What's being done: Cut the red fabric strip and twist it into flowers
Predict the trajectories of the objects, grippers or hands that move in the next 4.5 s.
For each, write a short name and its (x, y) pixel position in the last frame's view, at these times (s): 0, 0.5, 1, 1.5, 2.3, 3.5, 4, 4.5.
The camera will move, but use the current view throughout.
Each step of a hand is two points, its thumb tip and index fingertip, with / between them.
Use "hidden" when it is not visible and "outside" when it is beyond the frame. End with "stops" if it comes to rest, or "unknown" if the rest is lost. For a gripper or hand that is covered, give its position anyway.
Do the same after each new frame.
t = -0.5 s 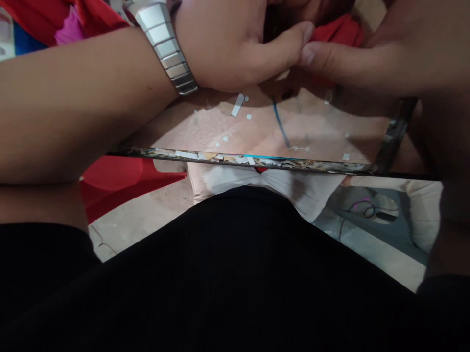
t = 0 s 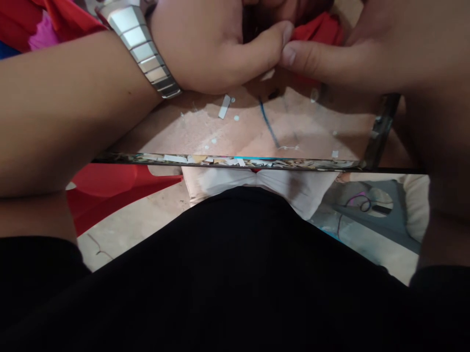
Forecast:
right hand: (295, 40)/(278, 29) (296, 41)/(280, 29) (310, 34)/(286, 30) (288, 44)/(282, 19) (281, 48)/(286, 20) unknown

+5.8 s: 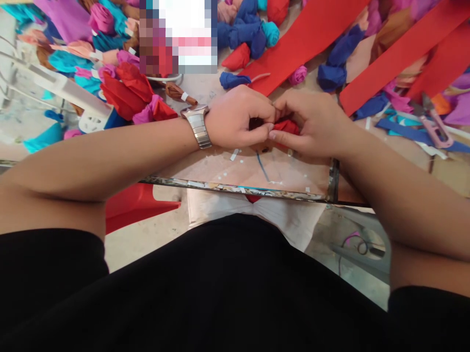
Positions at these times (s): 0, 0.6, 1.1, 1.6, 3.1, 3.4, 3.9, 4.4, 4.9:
left hand: (284, 126)/(263, 135) (270, 129)/(262, 132) (273, 127)/(262, 129) (273, 128)/(264, 131) (270, 128)/(259, 131) (271, 128)/(260, 131) (269, 129)/(260, 131) (275, 126)/(262, 129) (274, 126)/(261, 129)

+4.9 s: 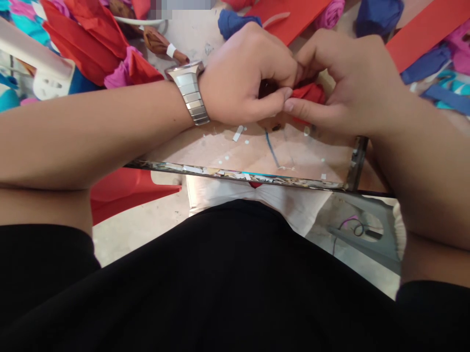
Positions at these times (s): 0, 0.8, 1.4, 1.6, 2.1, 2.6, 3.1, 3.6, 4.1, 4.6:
red fabric flower: (308, 94) (293, 97) (292, 96) (293, 94) (286, 93) (195, 15) stops
pink thread snips: hidden outside outside outside outside outside outside outside outside (352, 57)
left hand: (293, 91)/(273, 99) (274, 151)/(257, 149) (275, 245)/(263, 241) unknown
right hand: (287, 105)/(293, 83) (279, 109)/(280, 103) (281, 107)/(280, 102) (288, 103)/(282, 100) (285, 100)/(274, 87) (290, 86)/(274, 67) outside outside outside (312, 84)/(308, 61)

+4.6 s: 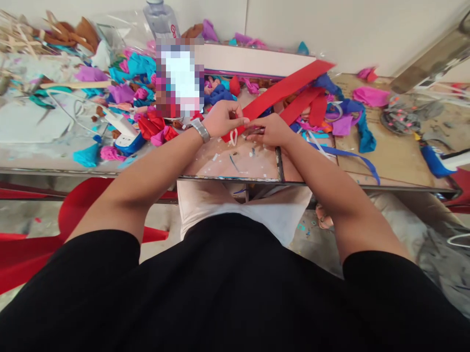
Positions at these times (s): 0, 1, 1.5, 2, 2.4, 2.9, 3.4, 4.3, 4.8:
long red fabric strip: (279, 92) (286, 96) (288, 95) (280, 99) (278, 103) (286, 103) (280, 111) (279, 114) (278, 114)
pink thread snips: (255, 129) (264, 120) (279, 109) (277, 107) (263, 122) (261, 100) (243, 126) (240, 133) (237, 135)
left hand: (250, 124)/(238, 126) (245, 131)/(243, 125) (242, 130)/(233, 128) (242, 121)/(242, 107) (238, 110)/(239, 111) (245, 121)/(245, 112) (245, 135)/(252, 117) (245, 133)/(250, 105) (245, 133)/(250, 108)
right hand: (248, 139)/(246, 132) (262, 122)/(258, 117) (270, 107)/(269, 105) (268, 104)/(267, 107) (251, 128)/(254, 127) (242, 112)/(248, 117) (233, 133)/(235, 130) (242, 136)/(234, 129) (237, 137)/(234, 135)

